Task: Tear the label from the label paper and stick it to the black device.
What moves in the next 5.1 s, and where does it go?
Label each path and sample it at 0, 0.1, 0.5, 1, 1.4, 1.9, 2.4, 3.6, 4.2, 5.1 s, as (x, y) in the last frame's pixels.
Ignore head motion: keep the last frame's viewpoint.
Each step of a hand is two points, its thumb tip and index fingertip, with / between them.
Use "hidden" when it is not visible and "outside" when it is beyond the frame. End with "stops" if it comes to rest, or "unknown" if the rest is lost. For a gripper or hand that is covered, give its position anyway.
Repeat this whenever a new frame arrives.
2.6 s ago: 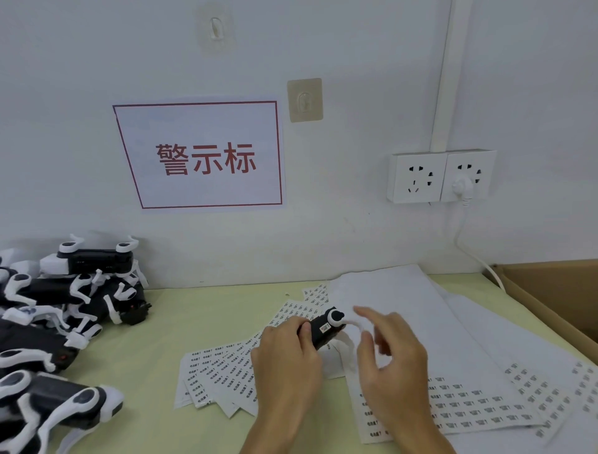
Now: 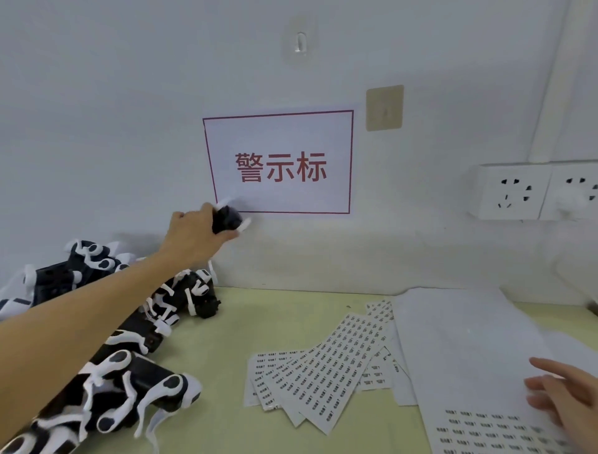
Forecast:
black robot dog device with white legs: (225, 219) (242, 228) (377, 340) (404, 414) (424, 383) (567, 338) hidden hidden hidden hidden
black robot dog device with white legs: (151, 380) (151, 380) (151, 380) (151, 380) (151, 380) (151, 380) (151, 380) (417, 365) (363, 327) (346, 335)
large white label sheet: (477, 374) (477, 374) (477, 374) (477, 374) (477, 374) (477, 374) (477, 374) (477, 374) (477, 374) (486, 387)
left hand: (235, 230)/(211, 225) (260, 209)/(251, 227) (359, 316)/(383, 327) (389, 388)/(407, 399) (381, 333)/(386, 336) (357, 304)/(374, 319) (255, 314)/(244, 309) (379, 355)/(388, 330) (367, 350)/(343, 318) outside/(522, 401)

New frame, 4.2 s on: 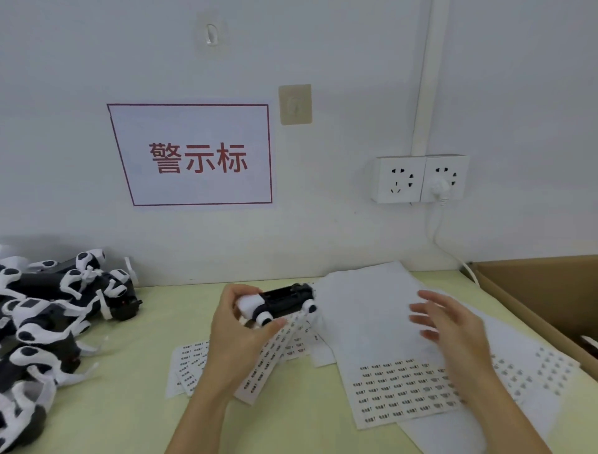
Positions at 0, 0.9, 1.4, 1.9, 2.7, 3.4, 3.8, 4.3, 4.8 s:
black robot dog device with white legs: (282, 302) (268, 313) stops
large white label sheet: (388, 342) (384, 337) (387, 338) (387, 335) (388, 328) (389, 333) (393, 339) stops
small white label: hidden hidden hidden hidden hidden (423, 362) (358, 346) (350, 322) (354, 314)
left hand: (286, 322)/(263, 296) (435, 406)/(406, 343) (423, 405)/(394, 339) (427, 363)/(406, 342) (430, 350)/(423, 356) (415, 353)/(424, 361) (368, 321)/(378, 325) (340, 330)/(344, 327) (361, 327)/(364, 321)
right hand: (425, 304)/(415, 294) (421, 331)/(441, 307) (442, 357)/(436, 361) (426, 366)/(419, 363) (424, 353)/(422, 364) (424, 358)/(423, 365) (439, 348)/(437, 346) (353, 329)/(334, 332) (357, 319)/(346, 326)

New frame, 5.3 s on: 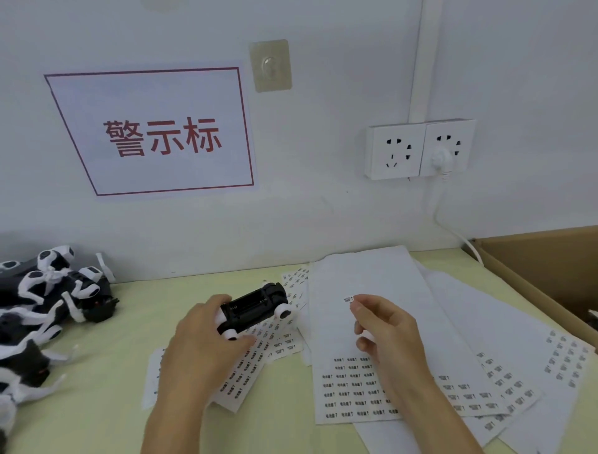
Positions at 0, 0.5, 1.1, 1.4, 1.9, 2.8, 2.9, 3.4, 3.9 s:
black robot dog device with white legs: (250, 309) (304, 296) (330, 328) stops
small white label: (349, 300) (343, 305) (345, 311) (342, 316) stops
left hand: (254, 331)/(234, 296) (309, 302)/(295, 330) (324, 329)/(328, 337) (325, 337)/(331, 317) (327, 332)/(340, 295) (338, 330)/(341, 290) (338, 330)/(341, 289) (343, 316)/(339, 285) (344, 315)/(342, 290)
right hand: (348, 305)/(345, 302) (336, 305)/(341, 313) (344, 312)/(343, 321) (342, 315)/(341, 324) (345, 317)/(338, 327) (343, 316)/(337, 319) stops

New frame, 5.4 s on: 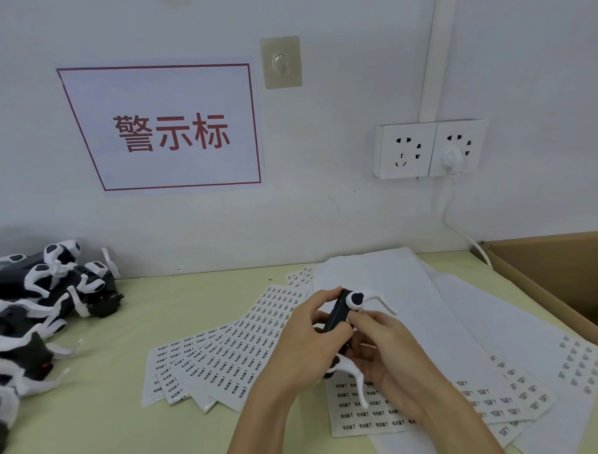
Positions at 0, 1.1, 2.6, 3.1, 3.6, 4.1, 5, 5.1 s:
black robot dog device with white legs: (337, 327) (331, 331) (340, 322) (339, 298) (336, 298) (340, 296) (315, 344) (321, 340)
small white label: hidden (341, 316) (343, 297) (348, 296) (352, 295) (358, 300) hidden hidden
left hand: (350, 318)/(351, 283) (328, 320)/(342, 290) (324, 303)/(336, 283) (309, 300)/(310, 289) (304, 300)/(307, 279) (307, 297)/(310, 275) (287, 275)/(305, 291) (281, 275)/(311, 283)
right hand: (344, 318)/(337, 328) (338, 325)/(336, 319) (356, 308)/(361, 283) (358, 298)/(371, 275) (394, 287)/(360, 277) (384, 294)/(362, 286) (326, 365)/(313, 352) (333, 360)/(317, 353)

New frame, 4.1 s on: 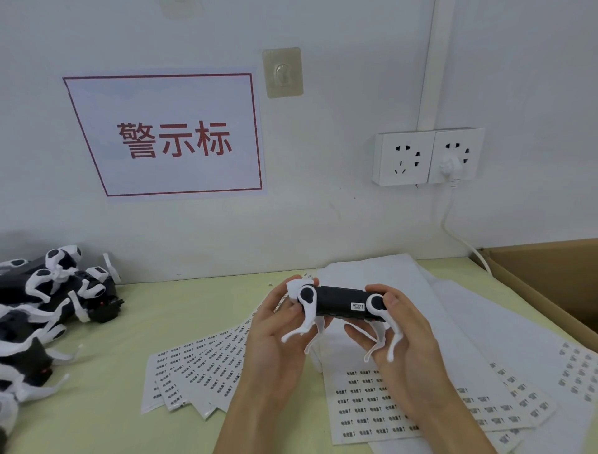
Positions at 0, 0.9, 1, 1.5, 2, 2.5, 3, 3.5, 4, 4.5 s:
black robot dog device with white legs: (340, 302) (315, 350) (322, 346) outside hidden hidden hidden hidden hidden hidden
black robot dog device with white legs: (99, 301) (99, 301) (99, 301) (99, 301) (99, 301) (86, 289) (107, 280) (262, 259) (339, 307) (341, 313)
left hand: (308, 303)/(311, 281) (287, 281)/(306, 297) (282, 281)/(311, 289) (298, 298)/(319, 299) (265, 306)/(282, 300) (121, 305)/(125, 289) (133, 294)/(143, 289) (273, 285)/(252, 260) (342, 334)/(323, 301) (314, 308)/(329, 303)
right hand: (384, 300)/(362, 292) (326, 371)/(313, 359) (333, 366)/(317, 359) (518, 307)/(505, 290) (424, 324)/(408, 307) (408, 333)/(391, 314) (415, 334)/(398, 323) (388, 306)/(373, 296) (365, 311)/(354, 305) (373, 303)/(358, 313)

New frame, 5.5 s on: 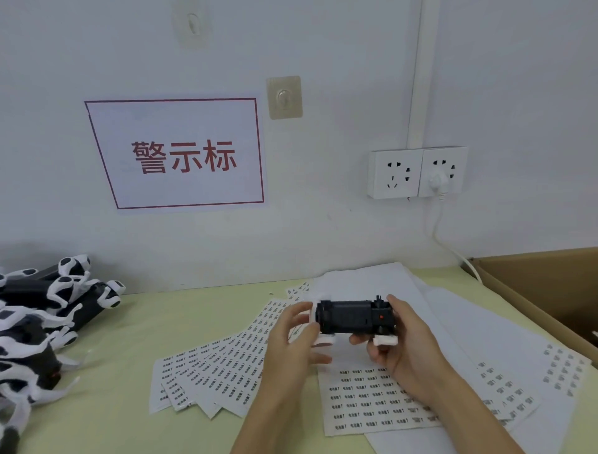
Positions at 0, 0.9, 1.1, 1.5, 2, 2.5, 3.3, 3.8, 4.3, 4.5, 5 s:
black robot dog device with white legs: (353, 317) (449, 295) (457, 281) (447, 281) stops
black robot dog device with white legs: hidden hidden hidden hidden hidden hidden hidden (125, 293) (251, 269) (279, 318) (301, 322)
left hand: (315, 322)/(314, 304) (372, 357)/(354, 378) (368, 356)/(353, 377) (364, 354)/(355, 374) (361, 350)/(355, 369) (319, 327)/(327, 309) (111, 302)/(117, 289) (151, 285)/(140, 269) (229, 253)/(234, 267) (253, 304)/(261, 311) (279, 306)/(279, 312)
right hand: (384, 295)/(353, 312) (469, 287)/(453, 292) (493, 269)/(473, 286) (474, 306)/(492, 307) (468, 311)/(458, 291) (357, 337)/(352, 320) (351, 324)/(342, 318) (354, 331)/(344, 323) (358, 329)/(348, 323) (366, 323)/(353, 316) (334, 325)/(329, 304)

